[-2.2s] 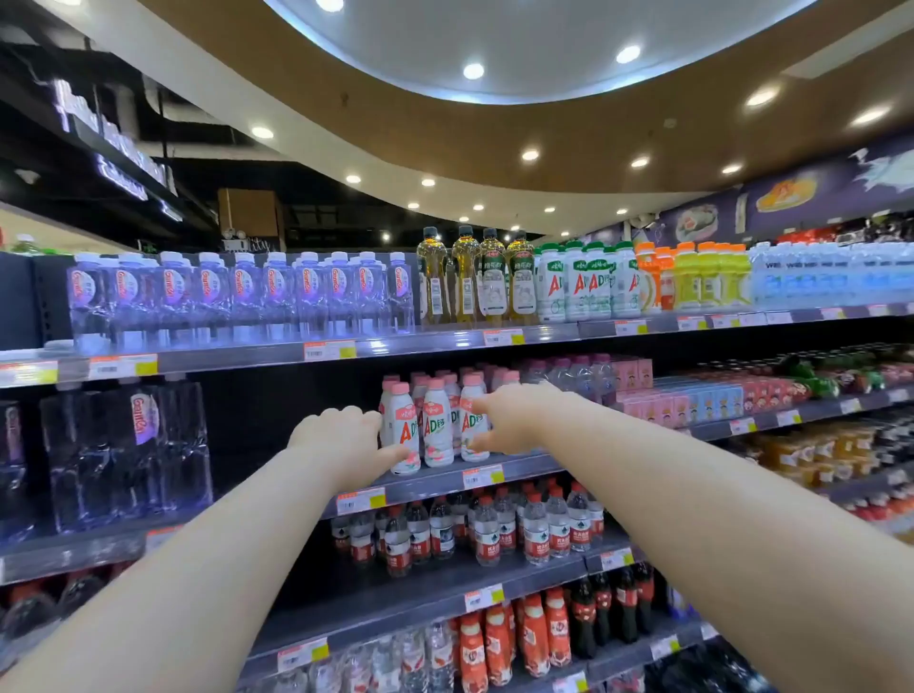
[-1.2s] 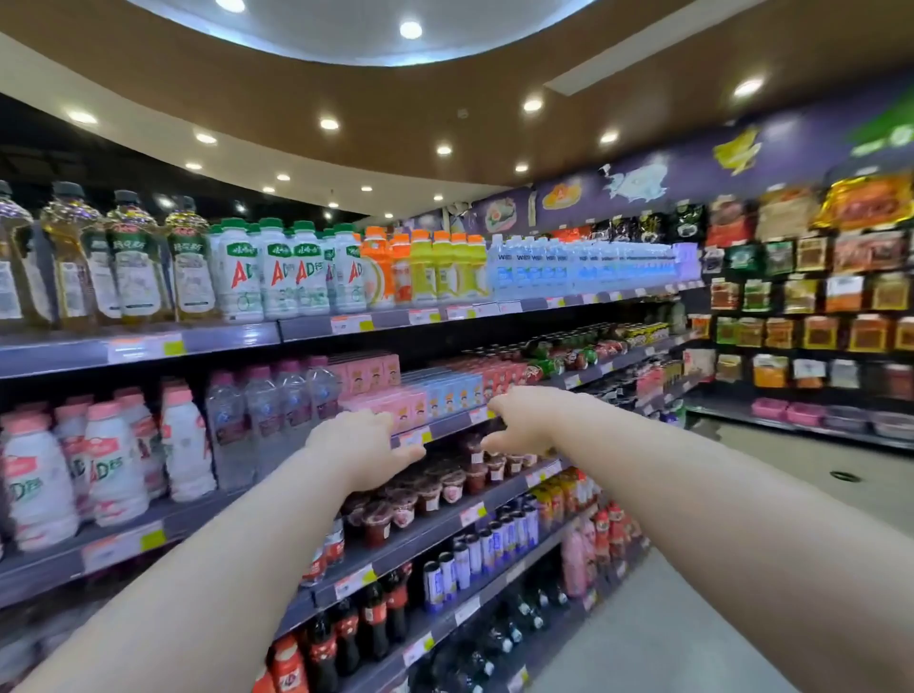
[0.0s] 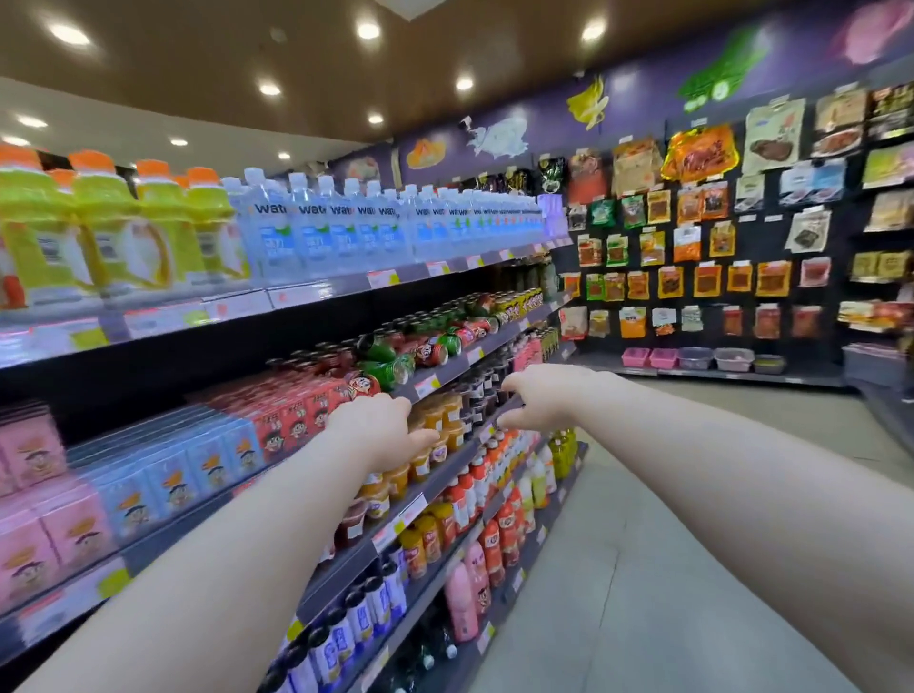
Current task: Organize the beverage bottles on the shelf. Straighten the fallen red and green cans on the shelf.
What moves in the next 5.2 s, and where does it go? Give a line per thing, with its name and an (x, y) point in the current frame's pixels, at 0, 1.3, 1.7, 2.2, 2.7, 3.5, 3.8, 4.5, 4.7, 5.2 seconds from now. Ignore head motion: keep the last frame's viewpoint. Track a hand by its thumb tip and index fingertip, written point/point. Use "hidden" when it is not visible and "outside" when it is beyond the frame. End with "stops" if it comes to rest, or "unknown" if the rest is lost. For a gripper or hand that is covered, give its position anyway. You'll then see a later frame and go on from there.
green cartoon milk can: hidden (450, 321) (450, 321) (422, 332) (413, 340) (401, 355) (397, 363) (389, 379) stops
left hand: (438, 426)/(403, 405) (452, 354)/(429, 354) (390, 372)/(366, 368) (381, 393)/(350, 370) (382, 374)/(351, 376) (337, 377)/(331, 373) (320, 369)/(316, 372) (354, 371)/(334, 357) (356, 374)/(333, 359) (364, 376)/(334, 362)
right hand: (492, 417)/(501, 377) (469, 348)/(460, 337) (410, 362)/(397, 351) (408, 385)/(369, 367) (406, 382)/(372, 367) (398, 376)/(360, 368) (395, 377)/(357, 369) (343, 383)/(333, 380) (350, 385)/(335, 382) (349, 386)/(323, 373)

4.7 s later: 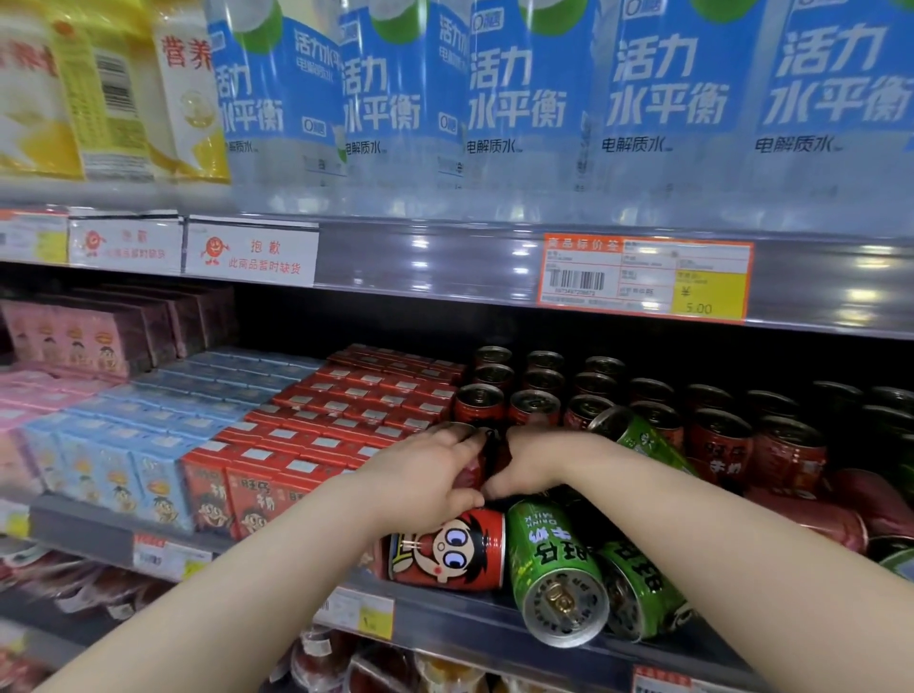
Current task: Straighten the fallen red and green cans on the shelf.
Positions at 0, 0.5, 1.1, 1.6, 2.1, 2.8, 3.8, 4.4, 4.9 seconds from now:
red cartoon milk can: (447, 552) (447, 552) (447, 552) (482, 545) (479, 509) (419, 496) stops
green cartoon milk can: (557, 574) (557, 574) (557, 574) (553, 565) (557, 543) (577, 550) (550, 548) stops
red cartoon milk can: (500, 457) (497, 460) (508, 462) (515, 440) stops
green cartoon milk can: (643, 593) (643, 593) (643, 593) (643, 593) (643, 593) (646, 594) (598, 576) stops
green cartoon milk can: (640, 440) (640, 440) (640, 440) (640, 440) (640, 440) (640, 440) (618, 474) (670, 498) (698, 582)
left hand: (489, 491)/(491, 420) (484, 517)/(486, 429) (487, 501)/(491, 421) (496, 580)/(515, 479) (496, 539)/(497, 479) (598, 565)/(623, 461) (551, 557)/(586, 463) (551, 557)/(584, 462) (593, 560)/(601, 469)
right hand: (472, 501)/(495, 460) (470, 502)/(486, 428) (500, 459)/(505, 424) (526, 569)/(512, 506) (558, 467)/(540, 446) (668, 642)/(589, 527) (619, 534)/(604, 404) (673, 548)/(670, 448) (716, 635)/(653, 488)

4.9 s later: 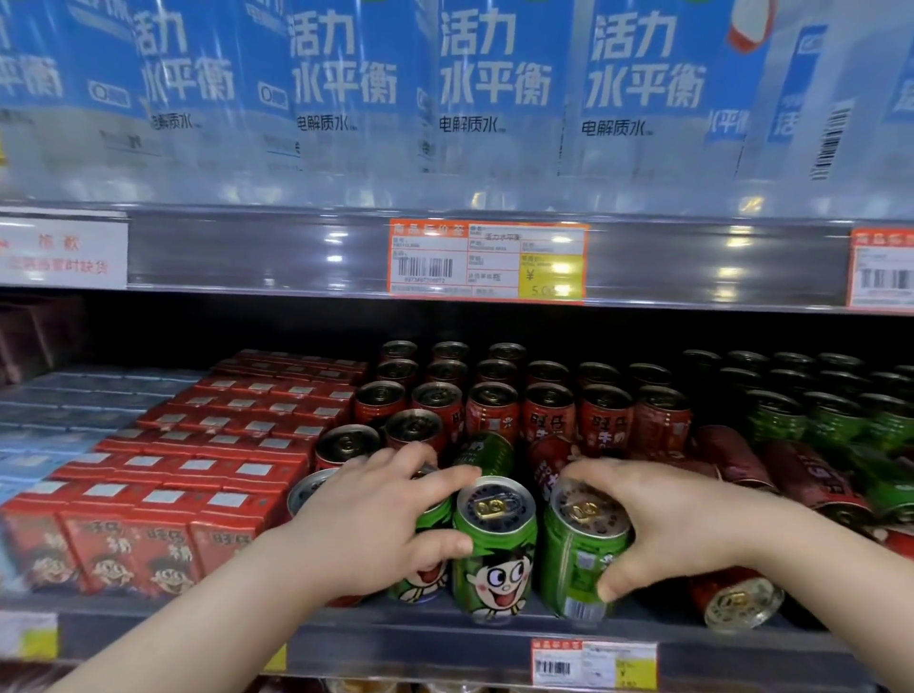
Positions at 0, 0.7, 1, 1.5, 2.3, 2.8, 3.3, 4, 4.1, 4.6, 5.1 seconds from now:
red cartoon milk can: (731, 589) (731, 589) (731, 589) (731, 589) (731, 589) (736, 572) (688, 531) (654, 530) stops
red cartoon milk can: (693, 469) (693, 469) (693, 469) (693, 469) (693, 469) (693, 469) (676, 464) (656, 459) (658, 442) (602, 432) (602, 432)
green cartoon milk can: (796, 534) (796, 534) (796, 534) (796, 534) (796, 534) (796, 534) (796, 534) (796, 534) (796, 534) (831, 562) (772, 552)
left hand: (479, 549)/(492, 455) (475, 536)/(484, 455) (475, 537)/(481, 452) (557, 520)/(518, 423) (563, 513)/(548, 443) (643, 566)/(604, 437) (653, 570)/(626, 452) (663, 528)/(646, 451) (664, 528)/(651, 448) (701, 540)/(653, 443) (697, 566)/(675, 442)
right hand: (597, 598)/(542, 467) (461, 470)/(464, 408) (498, 430)/(480, 424) (567, 495)/(531, 433) (585, 417)/(577, 413) (726, 626)/(629, 490) (655, 473)/(646, 475) (666, 494)/(647, 418) (658, 471)/(640, 399) (771, 560)/(782, 476) (775, 623)/(713, 480)

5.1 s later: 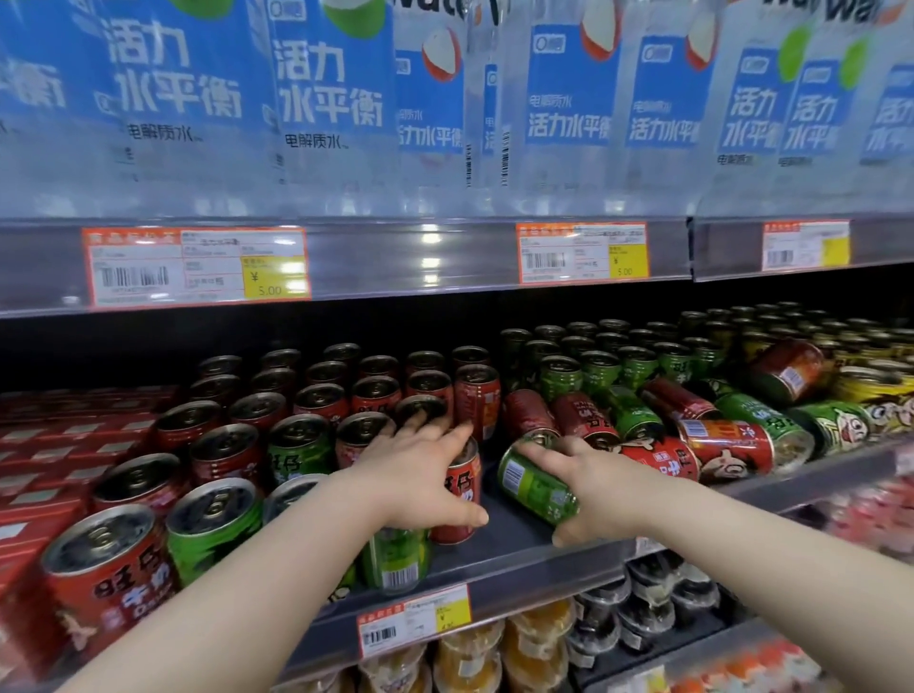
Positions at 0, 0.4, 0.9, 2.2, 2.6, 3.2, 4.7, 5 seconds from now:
red cartoon milk can: (530, 416) (531, 422) (533, 429) (506, 418) stops
red cartoon milk can: (660, 459) (660, 459) (660, 459) (625, 469) (594, 472) (584, 449) stops
red cartoon milk can: (586, 421) (586, 421) (586, 421) (586, 421) (588, 419) (592, 416) (567, 404) (567, 404)
red cartoon milk can: (725, 447) (725, 447) (725, 447) (725, 447) (725, 447) (725, 447) (689, 451) (687, 444)
left hand: (489, 509)/(475, 410) (491, 514)/(476, 413) (546, 493)/(513, 409) (585, 486)/(552, 408) (588, 488)/(560, 394) (584, 475)/(572, 413) (687, 463)/(651, 383) (684, 469)/(650, 383)
right hand: (554, 538)/(507, 436) (510, 475)/(500, 408) (534, 443)/(512, 398) (630, 493)/(587, 426) (582, 436)/(553, 400) (582, 392)/(574, 392) (703, 475)/(649, 410) (713, 462)/(663, 389)

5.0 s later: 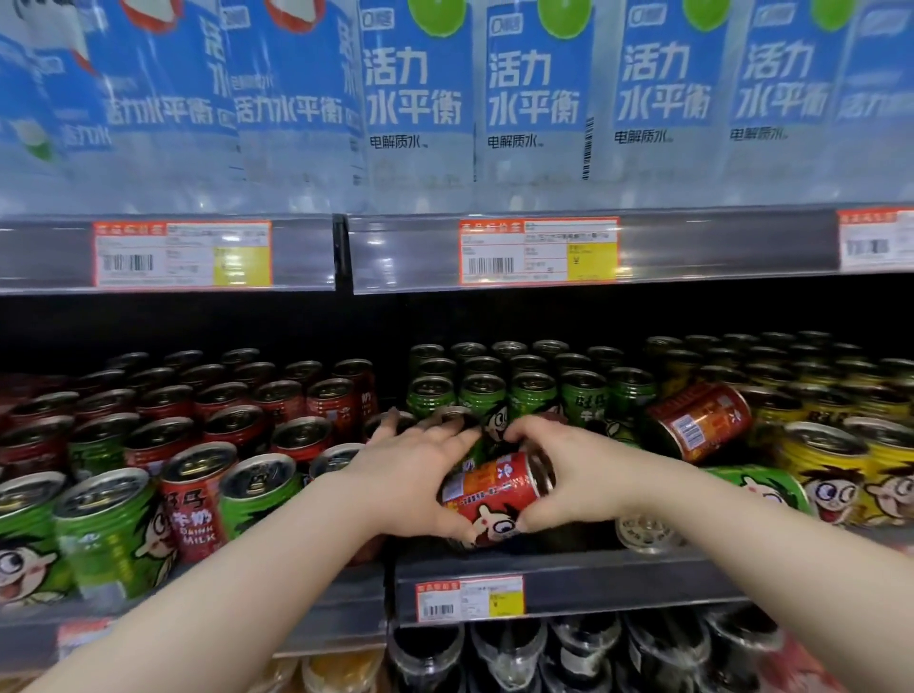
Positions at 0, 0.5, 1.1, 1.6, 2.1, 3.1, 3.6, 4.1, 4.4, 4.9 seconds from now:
red cartoon milk can: (496, 497) (448, 499) (455, 490) stops
red cartoon milk can: (541, 446) (532, 464) (516, 469) (520, 461) stops
green cartoon milk can: (647, 529) (647, 529) (647, 529) (584, 491) (567, 494) (597, 501) stops
red cartoon milk can: (695, 421) (695, 421) (695, 421) (695, 421) (695, 421) (597, 432) (560, 412) (555, 434) stops
green cartoon milk can: (757, 489) (757, 489) (757, 489) (757, 489) (757, 489) (757, 489) (757, 489) (745, 474) (706, 477) (739, 455)
left hand: (482, 527)/(485, 416) (470, 522)/(477, 407) (476, 522)/(473, 417) (517, 515)/(525, 423) (529, 510)/(523, 423) (613, 498)/(563, 382) (617, 504)/(583, 367) (630, 462)/(589, 401) stops
right hand: (511, 525)/(495, 426) (527, 484)/(510, 416) (514, 412)/(517, 401) (566, 486)/(565, 417) (574, 419)/(574, 448) (593, 436)/(576, 387) (566, 432)/(556, 386) (726, 502)/(677, 443) (652, 501)/(635, 440) (662, 499)/(664, 420)

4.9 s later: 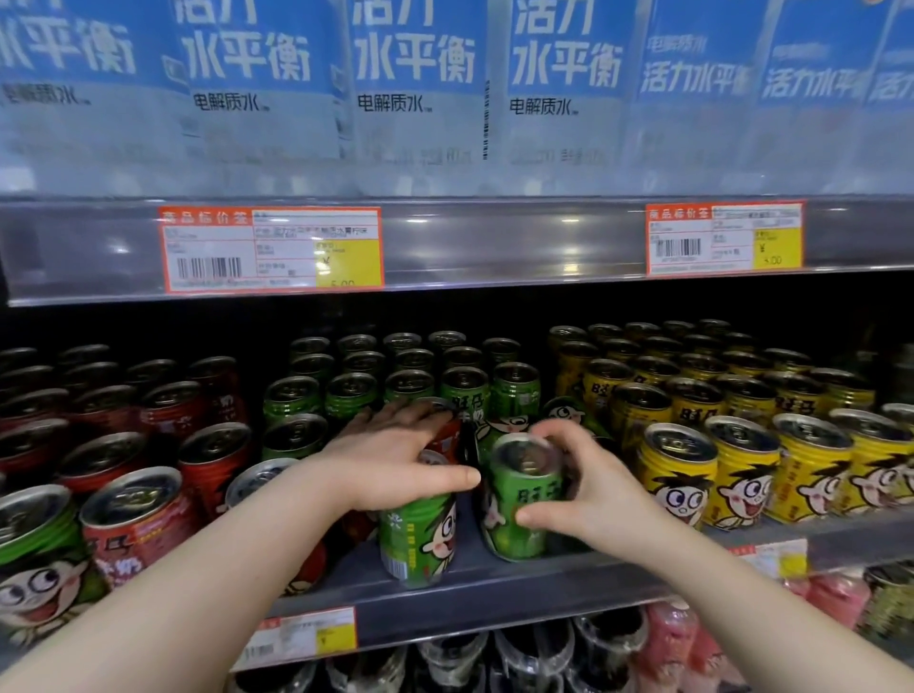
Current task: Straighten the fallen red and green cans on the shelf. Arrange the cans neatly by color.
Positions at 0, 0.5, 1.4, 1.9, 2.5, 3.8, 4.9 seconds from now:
green cartoon milk can: (296, 436) (296, 436) (296, 436) (296, 436) (296, 436) (296, 436) (318, 449)
red cartoon milk can: (271, 507) (271, 507) (271, 507) (271, 507) (271, 507) (283, 524) (362, 432)
green cartoon milk can: (521, 494) (491, 510) stops
green cartoon milk can: (507, 442) (512, 438) (490, 417) (490, 417) (490, 417) (490, 417) hidden
green cartoon milk can: (574, 417) (576, 433) (579, 453) (553, 467) (555, 443) (537, 417) hidden
left hand: (480, 473)/(460, 403) (490, 462)/(462, 397) (491, 460)/(480, 408) (492, 460)/(479, 408) (495, 457)/(479, 406) (324, 534)/(257, 445) (343, 502)/(343, 449)
right hand: (507, 517)/(523, 428) (535, 474)/(515, 405) (538, 441)/(561, 417) (518, 453)/(540, 395) (534, 471)/(559, 423) (392, 507)/(377, 411) (324, 470)/(318, 353)

